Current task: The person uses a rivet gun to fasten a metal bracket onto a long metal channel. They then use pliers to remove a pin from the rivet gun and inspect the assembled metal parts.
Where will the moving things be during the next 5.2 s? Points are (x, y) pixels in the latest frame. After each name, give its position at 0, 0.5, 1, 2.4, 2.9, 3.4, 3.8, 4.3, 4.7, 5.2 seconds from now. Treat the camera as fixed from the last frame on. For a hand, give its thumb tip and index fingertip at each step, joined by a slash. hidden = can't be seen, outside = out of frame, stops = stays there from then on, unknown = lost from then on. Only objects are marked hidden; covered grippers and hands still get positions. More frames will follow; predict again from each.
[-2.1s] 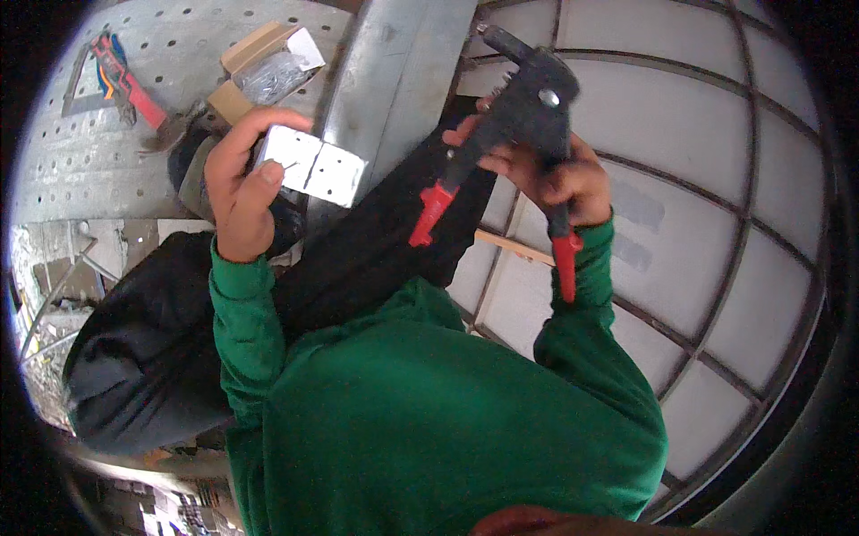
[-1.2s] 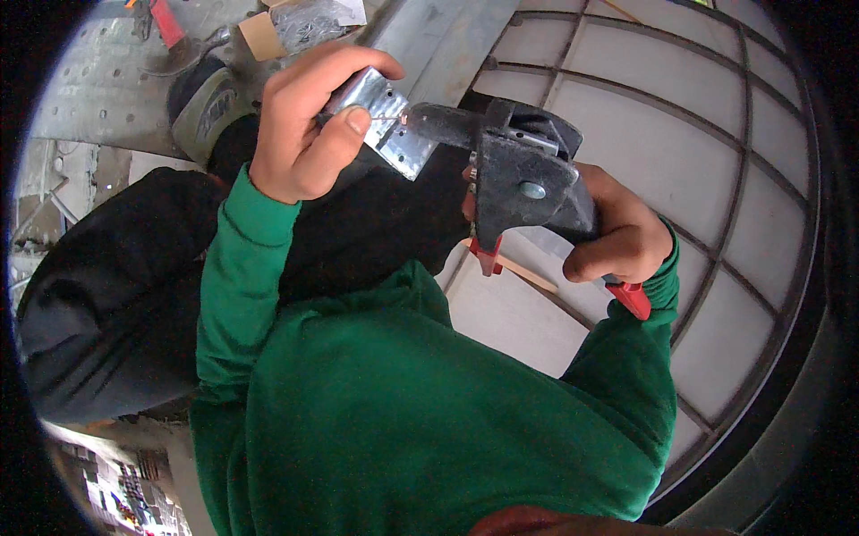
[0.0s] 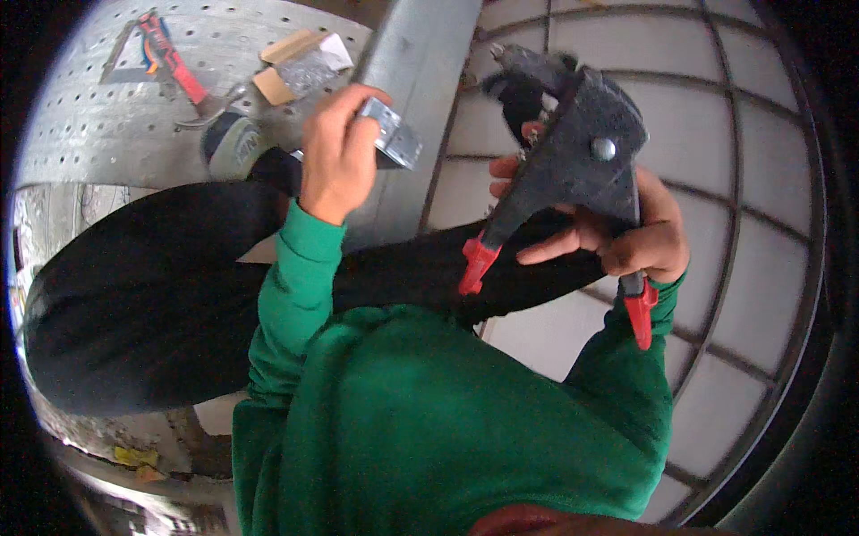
black rivet gun with red handles: (577, 172) (547, 233) (494, 191) (492, 162) (495, 173) (500, 167) (462, 151) (471, 155) (461, 150) (435, 160)
long metal channel with bracket: (387, 137) (382, 141) (385, 140) (388, 120) (393, 136) (401, 143) (356, 136) stops
left hand: (370, 115)/(382, 106) (369, 113)/(383, 108) (366, 113)/(369, 102) (378, 108)/(385, 90) (374, 122)/(381, 105) (377, 130)/(390, 111) (349, 178)/(321, 150) (463, 240)/(510, 280) (450, 222)/(544, 217) (424, 227)/(494, 293)
right hand: (618, 260)/(535, 134) (585, 292)/(529, 219) (563, 245)/(475, 184) (534, 212)/(471, 143) (545, 223)/(476, 157) (558, 225)/(483, 158) (537, 196)/(453, 142) (480, 200)/(462, 189) (420, 195)/(418, 165) (440, 150)/(456, 135)

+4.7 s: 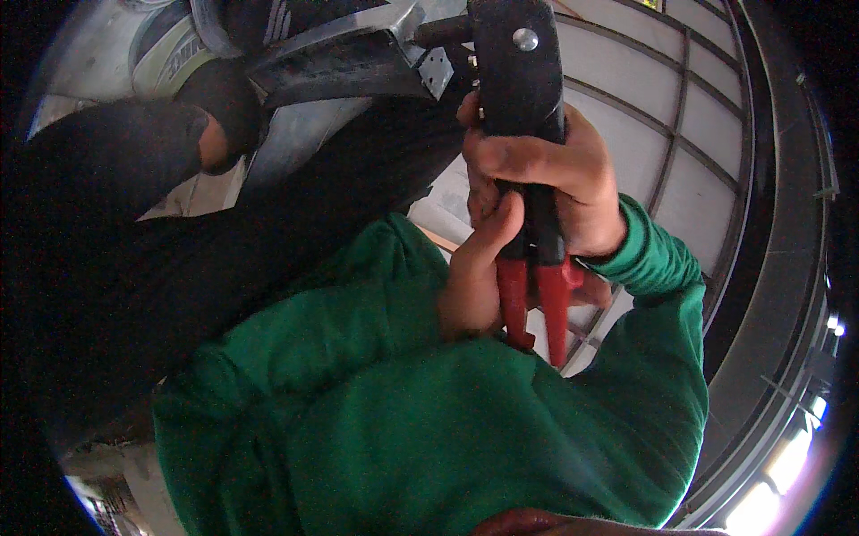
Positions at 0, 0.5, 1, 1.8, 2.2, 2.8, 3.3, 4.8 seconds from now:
black rivet gun with red handles: (523, 123) (490, 122) (541, 130) (565, 142) (578, 142) (580, 164) (560, 159) (607, 172)
long metal channel with bracket: (376, 56) (376, 56) (376, 56) (376, 56) (376, 56) (433, 45) (432, 41) (457, 32)
left hand: (491, 194)/(561, 208) (441, 190)/(498, 272) (476, 207)/(509, 279) (499, 206)/(557, 256) (519, 216)/(587, 251) (463, 83)/(434, 45) (446, 42)/(413, 32) (628, 78)/(667, 93)
right hand: (486, 159)/(461, 120) (536, 122)/(516, 104) (583, 148)/(573, 154) (559, 172)/(498, 133) (529, 154)/(504, 117) (603, 179)/(528, 136) (574, 180)/(516, 130) (622, 218)/(575, 135)

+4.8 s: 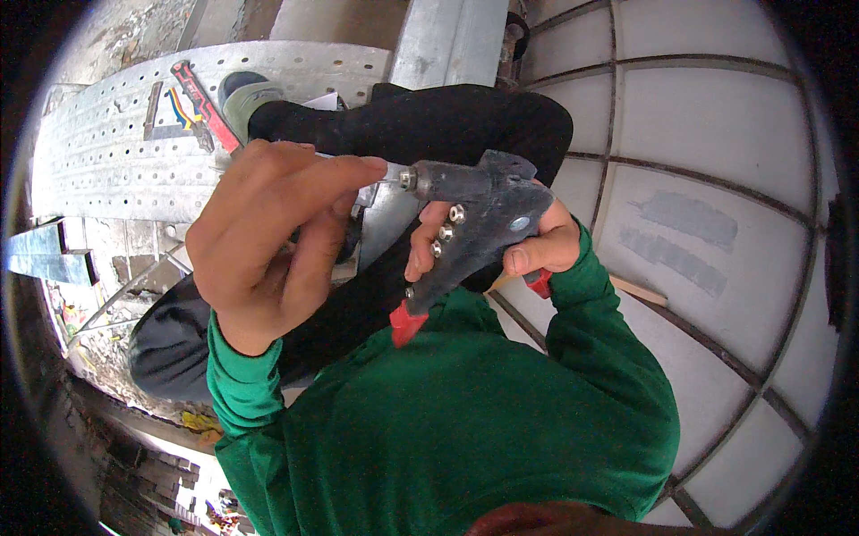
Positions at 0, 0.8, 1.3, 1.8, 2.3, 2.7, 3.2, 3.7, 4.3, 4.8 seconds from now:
black rivet gun with red handles: (483, 228) (442, 246) (453, 265) (439, 208) (453, 200) (446, 197) (450, 188) (440, 214) (433, 204) (453, 214)
thin metal rivet pin: hidden hidden hidden hidden (423, 102) (380, 118) (402, 90) (419, 98) (392, 101) (400, 123)
left hand: (331, 190)/(358, 163) (283, 215)/(308, 183) (314, 232)/(238, 109) (413, 319)/(399, 301) (402, 280)/(399, 280) (414, 276)/(400, 292) (400, 264)/(392, 285) (379, 300)/(375, 310) (374, 281)/(373, 296) (321, 156)/(328, 113)
right hand: (523, 275)/(423, 214) (477, 296)/(384, 233) (494, 314)/(402, 283) (470, 244)/(442, 247) (501, 236)/(415, 175) (464, 229)/(419, 189) (487, 228)/(410, 163) (474, 274)/(392, 213) (470, 256)/(389, 185) (480, 263)/(403, 212)

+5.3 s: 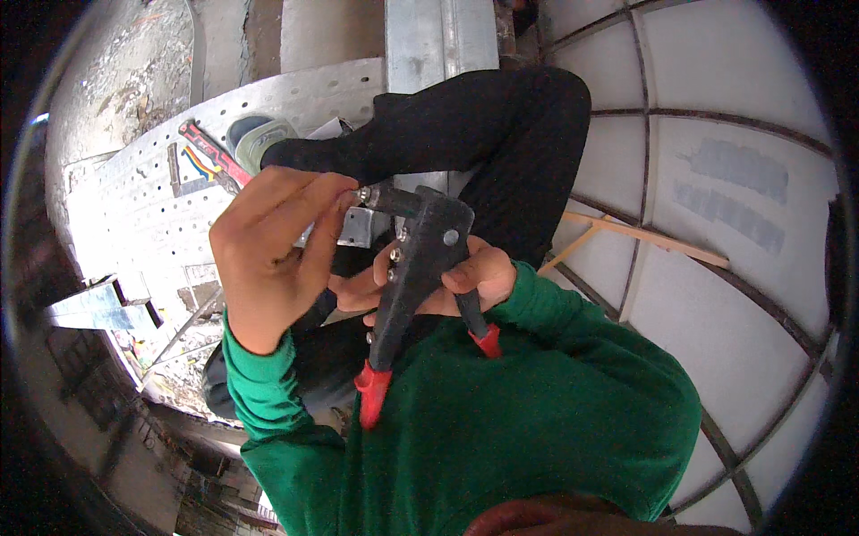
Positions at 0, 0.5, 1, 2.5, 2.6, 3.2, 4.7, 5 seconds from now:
black rivet gun with red handles: (427, 261) (437, 245) (413, 227) (499, 311) (492, 312) (351, 338) (384, 212) (335, 178)
thin metal rivet pin: hidden hidden hidden hidden hidden hidden (333, 126) (231, 57)
left hand: (328, 200)/(338, 180) (335, 185)/(348, 165) (301, 182)/(309, 166) (452, 268)/(456, 255) (440, 269)/(443, 256) (247, 326)/(238, 307) (334, 369)/(327, 351) (271, 379)/(286, 376)
right hand: (454, 283)/(377, 267) (449, 200)/(408, 248) (425, 256)/(369, 249) (531, 347)/(457, 326) (524, 344)/(451, 325) (400, 359)/(331, 359) (426, 280)/(382, 235) (464, 274)/(408, 265)

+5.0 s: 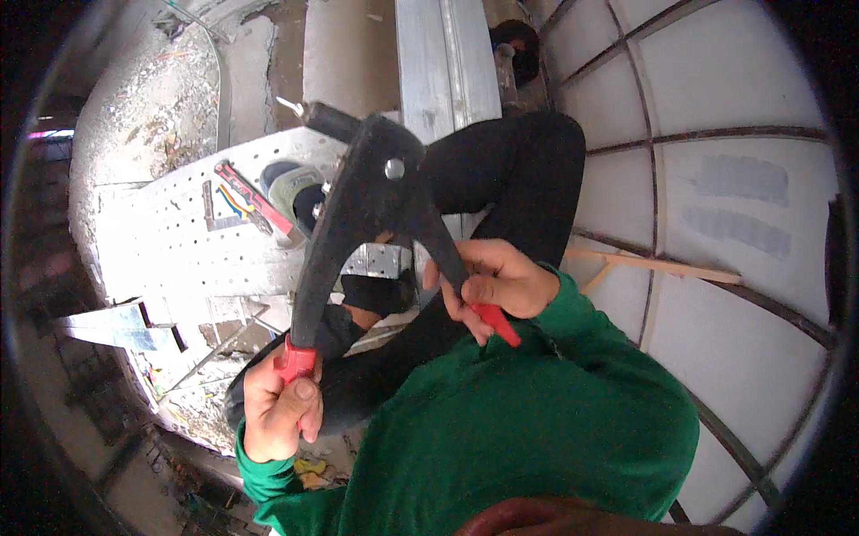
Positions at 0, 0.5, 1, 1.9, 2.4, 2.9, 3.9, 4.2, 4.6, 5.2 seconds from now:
black rivet gun with red handles: (369, 208) (360, 169) (371, 159) (371, 160) (384, 163) (426, 170) (387, 161) (408, 165) (431, 157) (420, 171)
thin metal rivet pin: (287, 103) (283, 61) (278, 67) (295, 42) (315, 61) (378, 57) (324, 50) (350, 59) (390, 41) (349, 85)
left hand: (303, 373)/(315, 377) (307, 326)/(313, 326) (349, 317)/(360, 314) (326, 350)/(329, 330) (363, 328)/(363, 318) (423, 293)/(401, 284) (357, 314)/(346, 308) (416, 293)/(385, 296) (390, 298)/(377, 298) (406, 284)/(408, 284)
right hand: (473, 283)/(428, 284) (451, 229)/(415, 213) (447, 241)/(392, 206) (451, 245)/(408, 208) (449, 276)/(364, 210) (467, 254)/(382, 203) (453, 212)/(403, 194) (449, 206)/(386, 183) (475, 202)/(422, 181) (449, 209)/(411, 192)

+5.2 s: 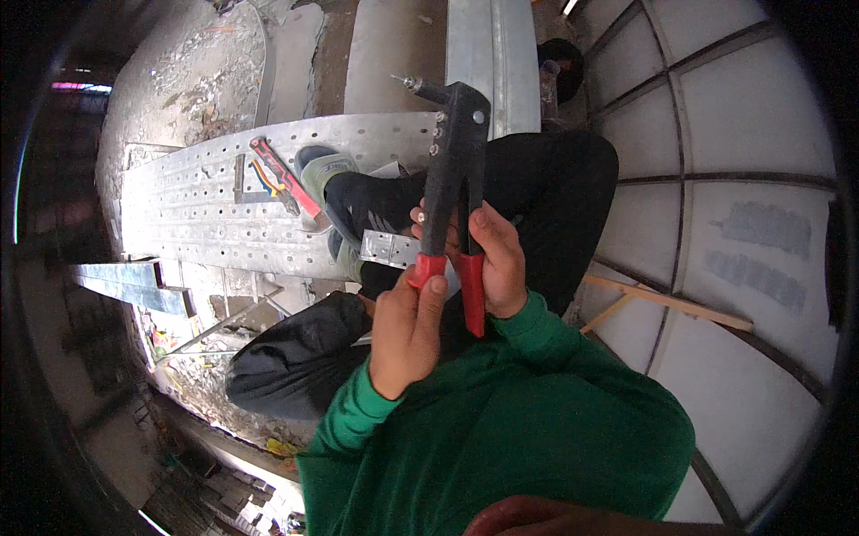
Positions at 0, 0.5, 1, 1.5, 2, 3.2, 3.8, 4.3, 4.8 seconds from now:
black rivet gun with red handles: (456, 172) (413, 189) (413, 179) (418, 202) (457, 201) (552, 263) (548, 264) stops
thin metal rivet pin: (399, 79) (355, 114) (340, 102) (341, 114) hidden (552, 204) (553, 203) (525, 177) (560, 173)
left hand: (427, 279)/(429, 280) (381, 335)/(380, 321) (413, 312)/(405, 311) (449, 351)/(419, 328) (471, 370)/(449, 320) (571, 266)/(556, 218) (564, 262)/(548, 213) (563, 257)/(542, 226) (564, 272)/(542, 229)
right hand: (480, 212)/(445, 191) (484, 232)/(453, 227) (458, 226)/(432, 214) (463, 214)/(445, 219) (485, 193)/(459, 194) (538, 320)/(541, 278) (536, 310)/(538, 275) (530, 197)/(530, 169) (560, 178)/(557, 165)

